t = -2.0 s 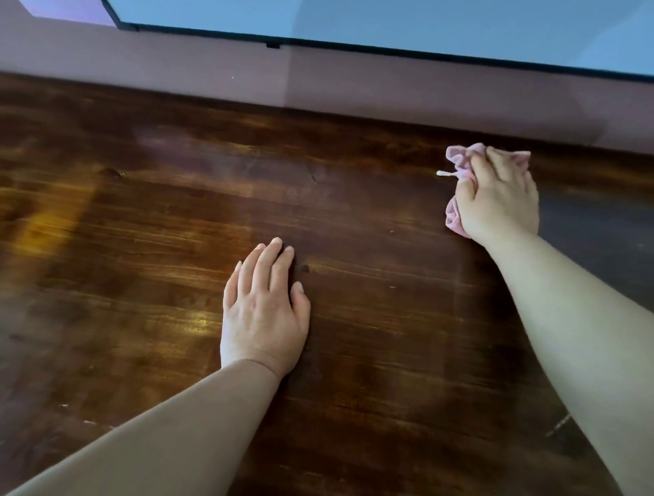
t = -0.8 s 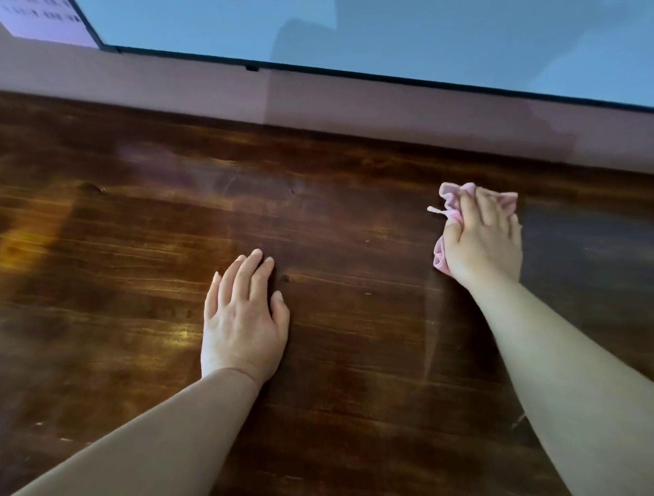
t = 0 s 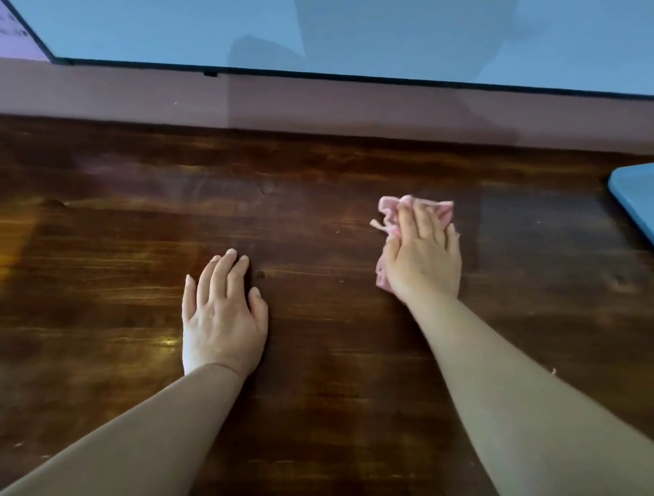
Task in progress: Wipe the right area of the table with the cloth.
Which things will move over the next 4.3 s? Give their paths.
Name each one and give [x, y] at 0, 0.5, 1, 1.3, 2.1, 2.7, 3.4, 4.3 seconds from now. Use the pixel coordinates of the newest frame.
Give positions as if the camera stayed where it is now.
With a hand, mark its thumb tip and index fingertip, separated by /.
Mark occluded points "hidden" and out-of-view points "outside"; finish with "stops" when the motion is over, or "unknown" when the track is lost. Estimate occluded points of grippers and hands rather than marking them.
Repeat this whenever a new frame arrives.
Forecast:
pink cloth: [414, 241] [399, 290] [408, 321] [423, 323] [444, 323] [443, 369] [436, 372] [405, 418]
right hand: [396, 231]/[405, 199] [384, 280]/[391, 244] [395, 313]/[396, 272] [409, 311]/[415, 271] [429, 311]/[436, 273] [428, 357]/[432, 314] [417, 360]/[423, 313] [389, 416]/[394, 362]

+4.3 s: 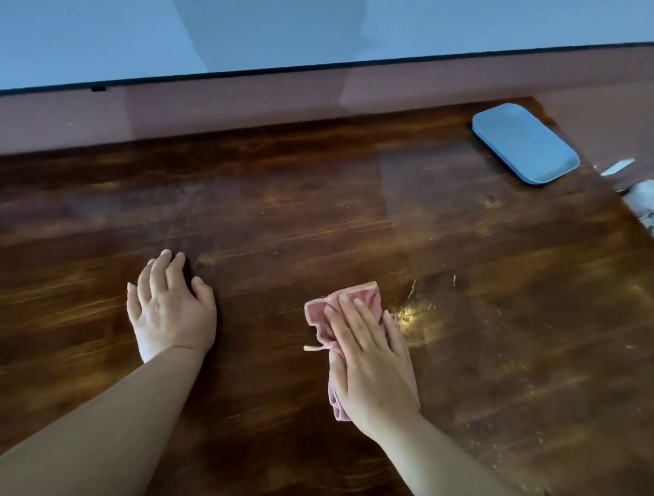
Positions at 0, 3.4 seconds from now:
pink cloth: [349, 346] [421, 468]
left hand: [194, 279]/[174, 257] [348, 426]/[347, 383]
right hand: [336, 348]/[332, 306] [408, 467]/[426, 417]

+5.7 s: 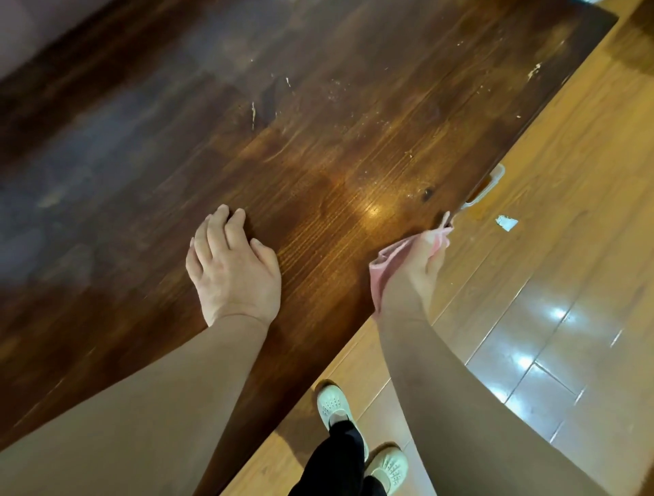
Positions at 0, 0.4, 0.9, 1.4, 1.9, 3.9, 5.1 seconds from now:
pink cloth: hidden [420, 249] [416, 247] [414, 249] [434, 230] [445, 198] [401, 188]

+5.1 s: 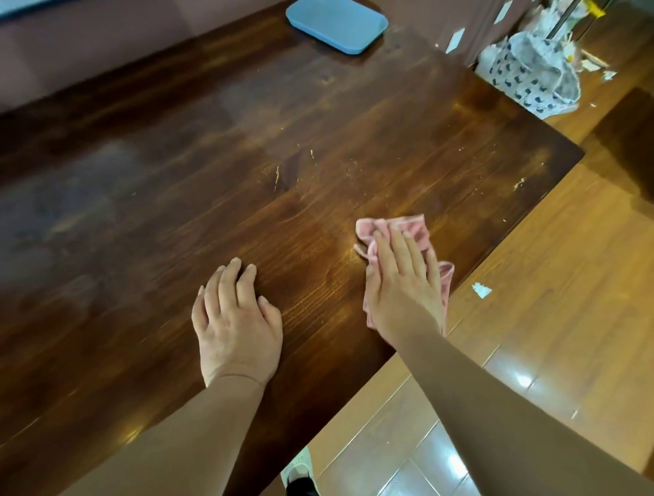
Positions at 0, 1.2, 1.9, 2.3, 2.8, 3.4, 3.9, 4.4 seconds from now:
pink cloth: [402, 268] [379, 241] [339, 219] [330, 211] [315, 186] [348, 197] [360, 188] [364, 176]
left hand: [257, 301]/[243, 273] [247, 235]/[239, 231] [253, 204]/[233, 189] stops
right hand: [378, 262]/[385, 229] [352, 248]/[340, 215] [316, 232]/[295, 212] [305, 221]/[283, 203] [293, 190]/[276, 173] [329, 205]/[312, 183] [341, 193]/[324, 172] [344, 174]/[331, 150]

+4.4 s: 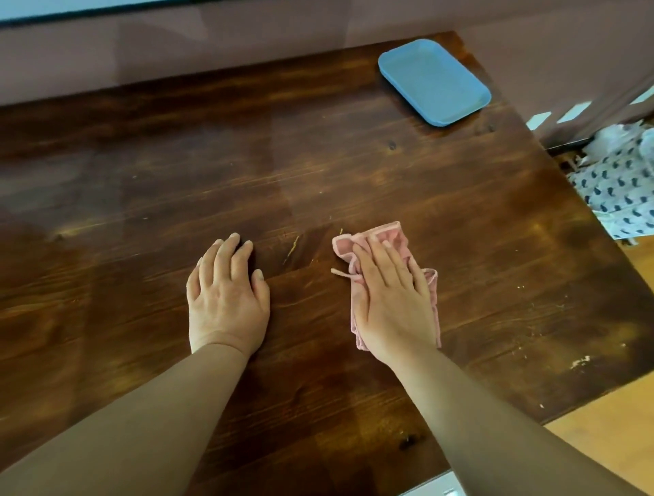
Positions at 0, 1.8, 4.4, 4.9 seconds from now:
pink cloth: [387, 284] [449, 303] hidden [508, 398]
right hand: [363, 276]/[363, 238] [431, 279]/[456, 253] unknown

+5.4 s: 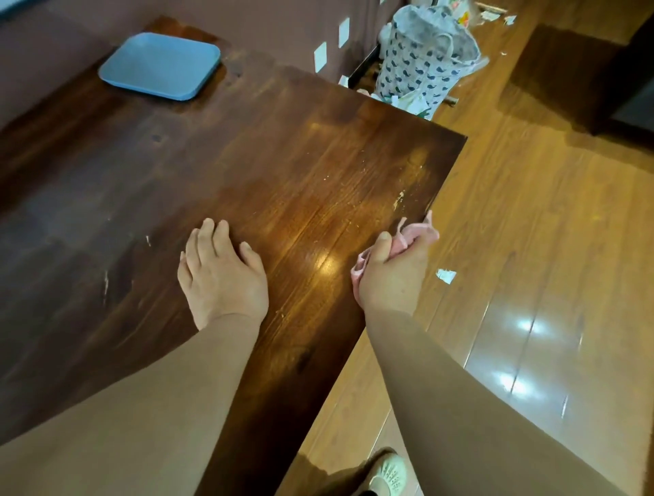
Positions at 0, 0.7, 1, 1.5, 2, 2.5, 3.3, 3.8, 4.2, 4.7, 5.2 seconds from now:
pink cloth: [391, 254] [389, 239] [381, 220] [354, 230] [316, 219] [294, 195] [329, 184] [352, 173] [366, 176] [396, 174] [411, 181]
right hand: [387, 230]/[420, 221] [367, 237]/[386, 203] [351, 221]/[366, 189] [321, 236]/[328, 200] [290, 231]/[281, 202] [269, 200]/[257, 175] [303, 184]/[305, 152] [325, 172]/[333, 142] [340, 174]/[350, 143] [373, 170]/[393, 139] [389, 178]/[411, 153]

